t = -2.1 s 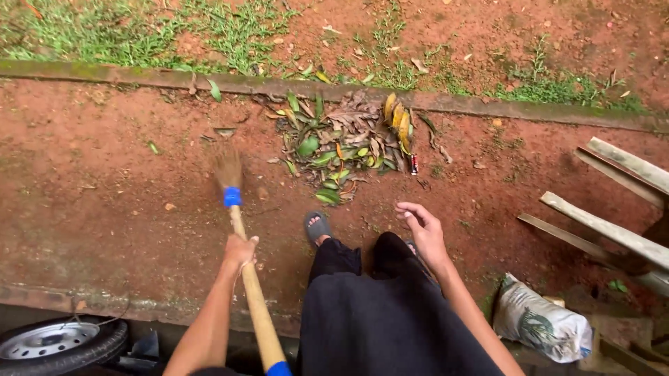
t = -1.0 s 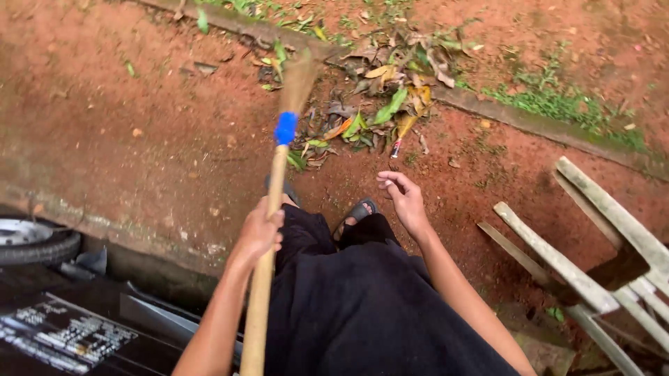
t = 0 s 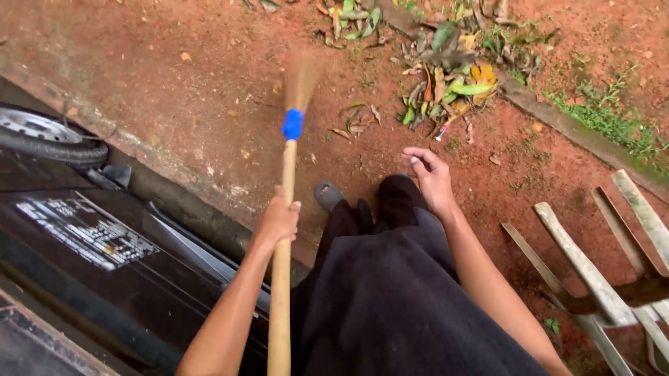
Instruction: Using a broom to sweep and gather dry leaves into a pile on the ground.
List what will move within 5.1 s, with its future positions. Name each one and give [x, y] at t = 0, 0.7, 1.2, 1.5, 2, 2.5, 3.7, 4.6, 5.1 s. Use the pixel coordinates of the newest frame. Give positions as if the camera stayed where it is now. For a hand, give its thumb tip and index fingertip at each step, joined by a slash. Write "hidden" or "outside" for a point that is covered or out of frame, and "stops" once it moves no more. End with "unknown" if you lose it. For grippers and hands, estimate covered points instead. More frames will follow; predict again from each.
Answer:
wooden-handled broom with blue collar: [285, 214] [433, 239] [462, 268] [451, 247] [470, 227] [355, 211] [256, 95] [169, 15] outside
pile of dry leaves: [450, 73] [523, 93] [517, 99] [527, 98] [522, 71] [495, 72] [423, 3] outside outside
left hand: [298, 203]/[283, 191] [446, 249]/[423, 225] [477, 267]/[455, 237] [460, 270]/[437, 241] [482, 224]/[473, 200] [365, 219]/[345, 196] [263, 85]/[258, 44] [173, 8]/[177, 14] outside
right hand: [412, 160]/[404, 151] [508, 167]/[496, 158] [507, 187]/[494, 180] [508, 179]/[496, 171] [545, 168]/[532, 160] [466, 124]/[455, 117] [338, 25]/[331, 19] outside outside

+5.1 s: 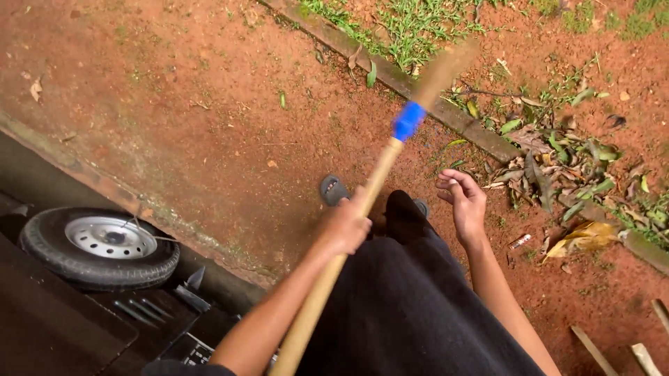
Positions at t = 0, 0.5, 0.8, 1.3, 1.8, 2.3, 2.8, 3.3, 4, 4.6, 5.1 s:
wooden-handled broom with blue collar: [361, 209] [324, 193] [310, 194] [272, 217] [283, 167] [357, 180] [301, 209] [315, 177] [447, 161] [571, 140] [484, 94]
pile of dry leaves: [554, 167] [558, 166] [558, 166] [558, 166] [558, 166] [558, 166] [558, 166] [558, 166] [558, 166] outside outside
left hand: [368, 222]/[364, 188] [333, 185]/[331, 175] [313, 203]/[309, 176] [287, 204]/[273, 189] [294, 159]/[281, 140] [366, 186]/[363, 161] [315, 196]/[303, 185] [323, 174]/[311, 153] [458, 169]/[455, 139] [602, 143]/[584, 125] [515, 82]/[502, 84]
right hand: [452, 181]/[444, 171] [457, 201]/[453, 189] [434, 179]/[428, 168] [440, 172]/[433, 161] [451, 180]/[446, 168] [467, 183]/[462, 171] [467, 169]/[458, 158] [455, 169]/[446, 158] [520, 179]/[516, 167] [656, 170]/[653, 158] [665, 143]/[663, 132]

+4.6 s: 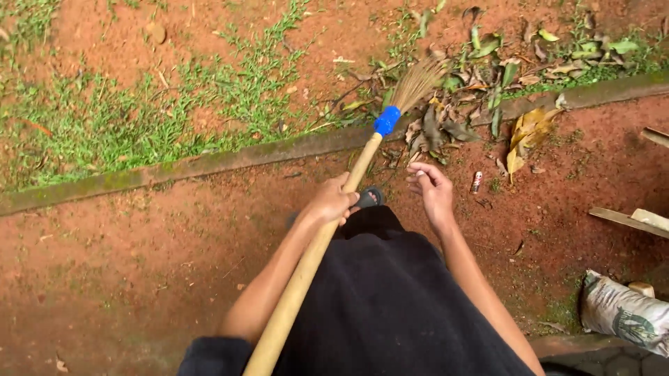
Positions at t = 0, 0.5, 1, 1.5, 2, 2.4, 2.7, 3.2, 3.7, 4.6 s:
wooden-handled broom with blue collar: [338, 207] [285, 181] [332, 80] [330, 133] [316, 57] [353, 100] [298, 102] [362, 133] [407, 183] [554, 214]
pile of dry leaves: [470, 94] [454, 69] [452, 33] [472, 20] [483, 48] [490, 44] [480, 59] [480, 59] [538, 111] [635, 138]
left hand: [355, 197]/[346, 177] [299, 151]/[297, 154] [350, 75]/[354, 62] [334, 143]/[353, 122] [332, 65]/[351, 62] [325, 106]/[350, 100] [303, 116]/[304, 114] [335, 142]/[354, 133] [378, 206]/[395, 184] [540, 242]/[545, 206]
right hand: [421, 173]/[412, 164] [408, 148]/[402, 138] [389, 142]/[387, 132] [392, 159]/[393, 149] [394, 190]/[398, 179] [393, 200]/[397, 189] [404, 193]/[407, 180] [414, 211]/[418, 201] [478, 267]/[481, 255] [567, 312]/[569, 299]

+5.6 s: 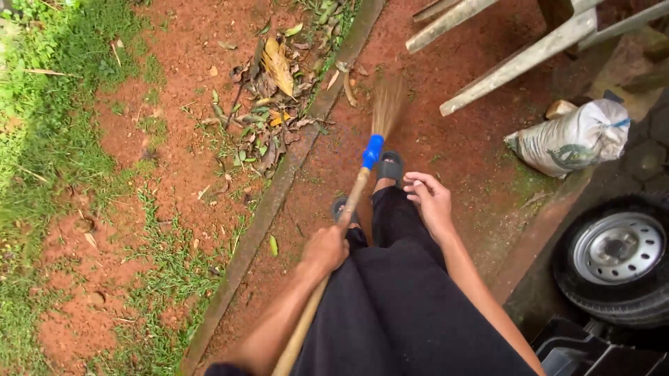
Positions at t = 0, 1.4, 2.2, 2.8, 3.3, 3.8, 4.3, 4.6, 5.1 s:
wooden-handled broom with blue collar: [344, 219] [264, 35] outside outside outside outside outside outside outside
pile of dry leaves: [277, 94] outside outside outside outside outside outside outside outside
left hand: [344, 242]/[349, 213] [279, 61]/[261, 45] outside outside outside outside outside outside outside
right hand: [416, 184]/[408, 176] outside outside outside outside outside outside outside outside

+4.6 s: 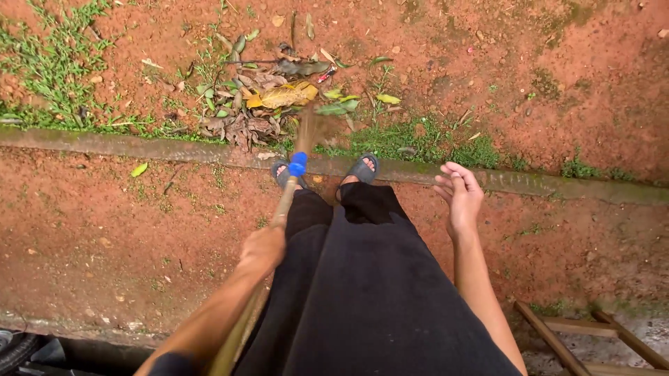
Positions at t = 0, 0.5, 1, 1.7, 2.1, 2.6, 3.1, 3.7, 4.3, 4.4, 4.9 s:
wooden-handled broom with blue collar: [274, 232] [361, 211] [281, 230] [308, 190] [301, 215] [285, 236] [354, 206] [353, 180] [376, 143] [381, 138] [365, 107]
pile of dry leaves: [270, 99] [261, 96] [256, 102] [251, 96] [230, 93] [236, 99] [258, 94] [258, 94] [258, 94] [258, 94] outside
left hand: [275, 239]/[281, 224] [376, 208]/[377, 196] [292, 244]/[295, 212] [318, 165]/[318, 158] [308, 244]/[309, 218] [294, 230]/[294, 226] [371, 212]/[366, 189] [372, 171]/[398, 119] [393, 142]/[384, 119] [406, 118]/[395, 100] [380, 125]/[359, 114]
right hand: [454, 174]/[448, 163] [438, 166]/[428, 155] [435, 162]/[428, 152] [461, 166]/[452, 159] [430, 153]/[420, 146] [431, 155]/[422, 147] [463, 162]/[455, 152] [545, 210]/[542, 197] [543, 101]/[535, 92] [546, 53]/[536, 45] outside

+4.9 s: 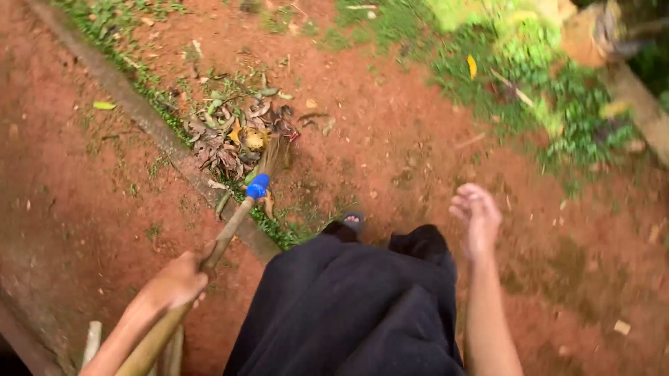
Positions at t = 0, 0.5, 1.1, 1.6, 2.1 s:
wooden-handled broom with blue collar: [217, 249] [384, 226] [398, 288] outside outside
pile of dry leaves: [238, 136] [295, 134] [352, 136] [290, 219] [248, 277]
left hand: [206, 275]/[214, 248] [397, 201]/[379, 190] [419, 307]/[391, 290] [326, 359]/[321, 344] outside/[330, 362]
right hand: [474, 195]/[468, 189] [485, 149]/[473, 144] [493, 177]/[480, 174] [467, 224]/[455, 219] [427, 275]/[416, 274]

